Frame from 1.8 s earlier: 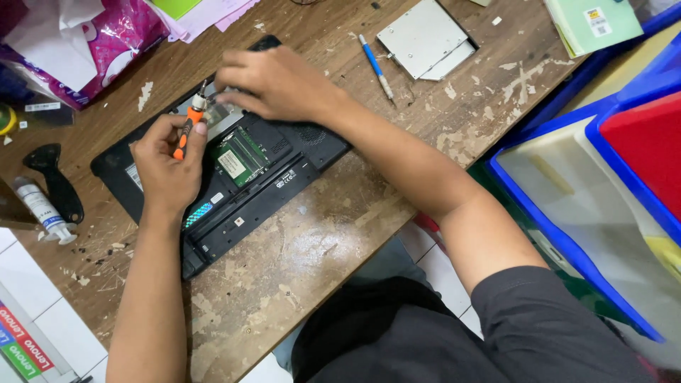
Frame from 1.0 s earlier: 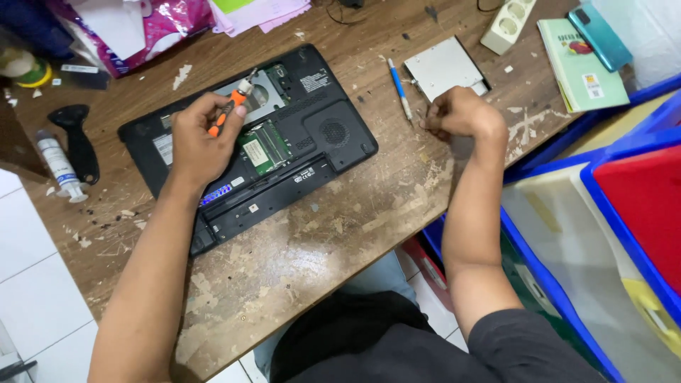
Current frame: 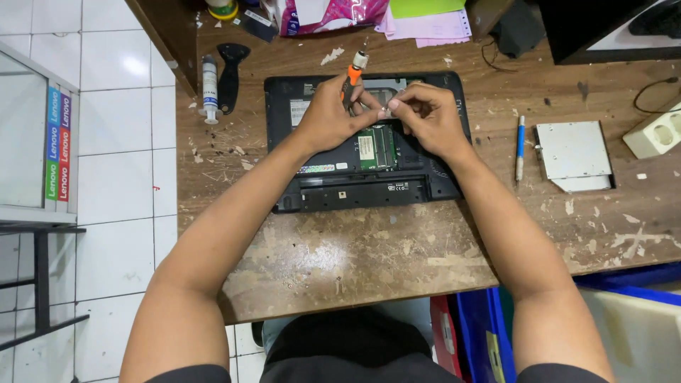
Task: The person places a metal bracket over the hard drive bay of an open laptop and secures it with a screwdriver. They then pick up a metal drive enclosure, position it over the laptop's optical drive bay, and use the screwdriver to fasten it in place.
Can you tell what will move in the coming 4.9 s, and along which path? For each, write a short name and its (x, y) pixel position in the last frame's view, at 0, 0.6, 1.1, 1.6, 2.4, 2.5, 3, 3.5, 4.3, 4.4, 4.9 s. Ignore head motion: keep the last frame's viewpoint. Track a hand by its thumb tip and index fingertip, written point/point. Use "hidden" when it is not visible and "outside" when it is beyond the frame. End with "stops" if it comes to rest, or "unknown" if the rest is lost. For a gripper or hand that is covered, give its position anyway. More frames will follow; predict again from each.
left hand: (382, 112)/(357, 104) (385, 111)/(356, 103) (383, 105)/(354, 100) (373, 93)/(354, 98) (380, 99)/(353, 103) (378, 94)/(355, 102) (382, 105)/(352, 102) (383, 107)/(353, 102) (373, 101)/(351, 96) stops
right hand: (391, 103)/(390, 104) (390, 104)/(398, 115) (396, 100)/(393, 87) (396, 100)/(393, 94) (392, 106)/(395, 107) (396, 102)/(398, 107) (392, 103)/(395, 106) (387, 110)/(390, 101) (393, 101)/(394, 102) (389, 107)/(390, 105) (378, 111)/(384, 107)

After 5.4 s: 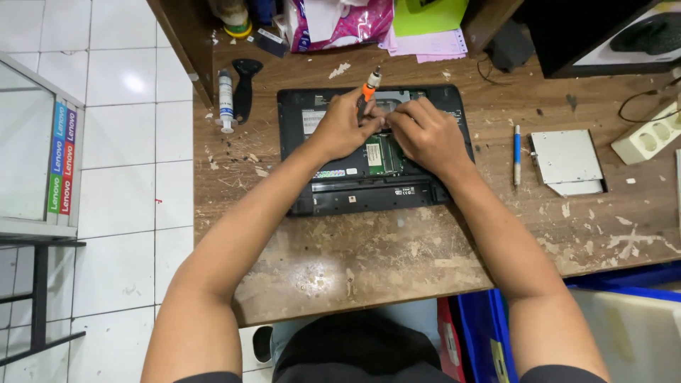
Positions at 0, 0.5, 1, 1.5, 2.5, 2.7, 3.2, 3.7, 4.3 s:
orange and black screwdriver: (368, 91) (364, 95) (360, 90) (357, 92) (347, 79) (347, 78) (349, 79) (349, 82) (352, 85)
silver optical drive: (567, 162) (567, 162) (567, 162) (567, 162) (562, 157) (562, 158) (568, 151) (562, 151) (554, 151)
left hand: (383, 119)/(370, 114) (382, 109)/(363, 120) (378, 105)/(361, 116) (377, 104)/(356, 116) (370, 88)/(356, 106) (361, 82)/(370, 102) (361, 82)/(367, 104) (360, 85)/(367, 107) (365, 89)/(368, 105)
right hand: (394, 117)/(392, 120) outside outside (515, 14)/(521, 19) (540, 165)/(601, 137) (538, 163)/(614, 138) (530, 166)/(615, 134) (538, 160)/(608, 130) (593, 134)/(612, 126)

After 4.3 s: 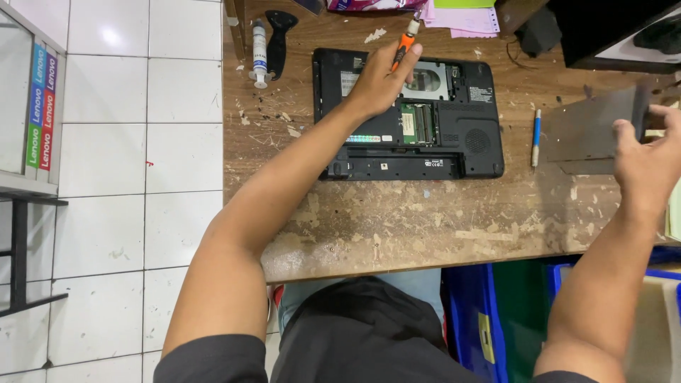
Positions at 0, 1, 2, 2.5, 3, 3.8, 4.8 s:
orange and black screwdriver: (404, 45) (415, 94) (421, 99) (423, 101) (423, 100) (513, 77) (522, 79)
silver optical drive: (594, 130) (478, 130) (534, 111) (353, 24) (290, 60) (286, 99) (334, 104)
left hand: (420, 49)/(415, 69) (436, 98)/(444, 92) (429, 61)/(428, 63) (280, 55)/(282, 8) (237, 30)/(242, 25) (258, 66)/(253, 74) (305, 81)/(275, 79)
right hand: (623, 119)/(643, 113) (461, 98)/(467, 67) (488, 69)/(482, 65) (443, 110)/(436, 91) (445, 102)/(434, 92) (505, 73)/(513, 97) (517, 88)/(524, 102)

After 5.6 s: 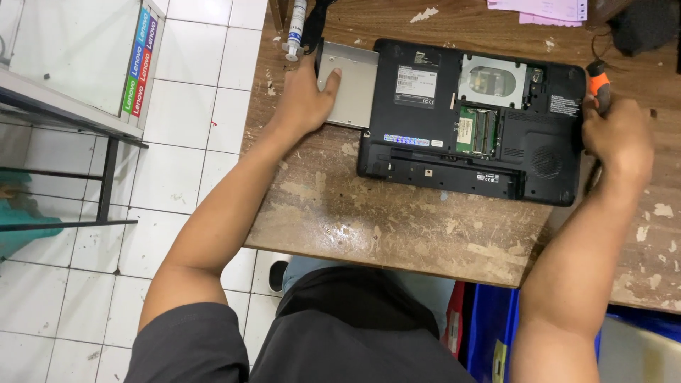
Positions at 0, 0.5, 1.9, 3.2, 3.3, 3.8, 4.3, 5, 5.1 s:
orange and black screwdriver: (600, 85) (601, 87) (590, 89) (591, 88) (591, 87) (588, 90) (581, 90) stops
silver optical drive: (347, 86) (353, 87) (364, 87) (370, 91) (370, 91) (362, 87) (363, 82) (364, 86) (363, 89)
left hand: (340, 72)/(313, 53) (343, 79)/(333, 101) (358, 84)/(360, 81) (366, 93)/(369, 85) (365, 92)/(368, 83) (357, 85)/(362, 78) (356, 82)/(363, 75) (358, 85)/(364, 89) (358, 81)/(360, 100)
right hand: (590, 101)/(595, 118) (589, 102)/(596, 116) (587, 114)/(592, 120) (590, 108)/(590, 105) (590, 106)/(589, 105) (577, 112)/(575, 135) (575, 113)/(576, 142) (570, 110)/(578, 130) (570, 108)/(579, 131)

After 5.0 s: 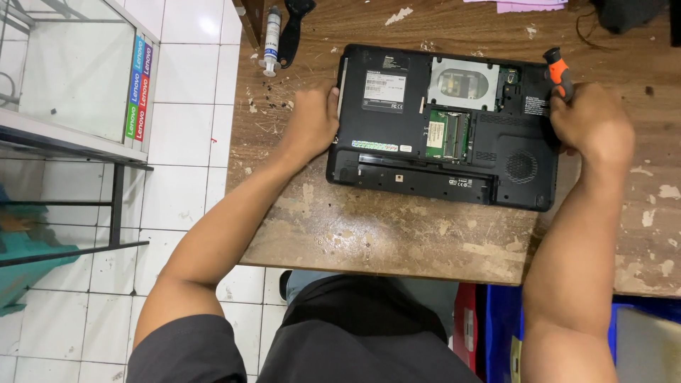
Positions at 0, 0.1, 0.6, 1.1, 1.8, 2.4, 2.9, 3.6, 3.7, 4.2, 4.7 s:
orange and black screwdriver: (559, 74) (561, 77) (593, 62) (635, 70) (625, 68) (625, 67) (622, 66) (601, 65) (590, 70) (558, 98) (513, 102)
metal hard drive bracket with oval cutout: (464, 84) (464, 84) (464, 84) (464, 84) (464, 84) (464, 84) (464, 84) (464, 84) (464, 84) (471, 78) (461, 61)
left hand: (334, 93)/(341, 97) (333, 90)/(338, 108) (312, 54)/(332, 37) (311, 43)/(346, 23) (329, 50)/(354, 28) (306, 39)/(335, 25) (319, 44)/(343, 29) (386, 67)/(391, 59) (414, 72)/(421, 68) (461, 85)/(469, 78) (471, 95)/(472, 88)
right hand: (556, 96)/(568, 116) (556, 94)/(569, 117) (581, 48)/(570, 79) (618, 43)/(580, 51) (601, 41)/(563, 52) (602, 39)/(560, 56) (600, 39)/(559, 55) (592, 36)/(559, 53) (590, 32)/(569, 64) (546, 77)/(486, 88) (473, 91)/(476, 83)

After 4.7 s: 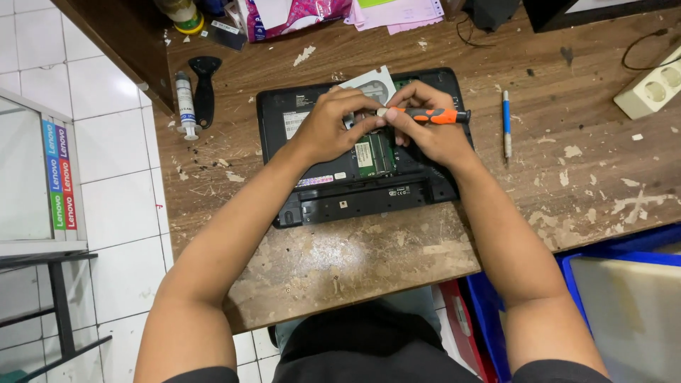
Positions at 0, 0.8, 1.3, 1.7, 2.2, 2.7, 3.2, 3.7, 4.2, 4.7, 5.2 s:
orange and black screwdriver: (424, 115) (442, 80) (419, 97) (434, 88) (434, 91) (429, 93) (435, 89) (475, 74) (431, 91) (417, 102) (417, 97)
metal hard drive bracket with oval cutout: (367, 90) (369, 97) (366, 95) (375, 99) (377, 102) stops
left hand: (385, 118)/(384, 111) (376, 126)/(358, 82) (369, 119)/(356, 86) (376, 126)/(367, 89) (375, 127)/(369, 91) (375, 123)/(369, 97) (376, 123)/(362, 94) (375, 120)/(373, 102) (391, 120)/(384, 90) (377, 109)/(374, 92) (334, 114)/(334, 103)
right hand: (386, 113)/(388, 105) (424, 88)/(417, 86) (402, 105)/(410, 111) (417, 95)/(411, 89) (416, 98)/(411, 92) (414, 100)/(412, 100) (418, 92)/(413, 91) (477, 58)/(446, 81) (420, 92)/(432, 85) (403, 109)/(413, 100) (407, 102)/(424, 90)

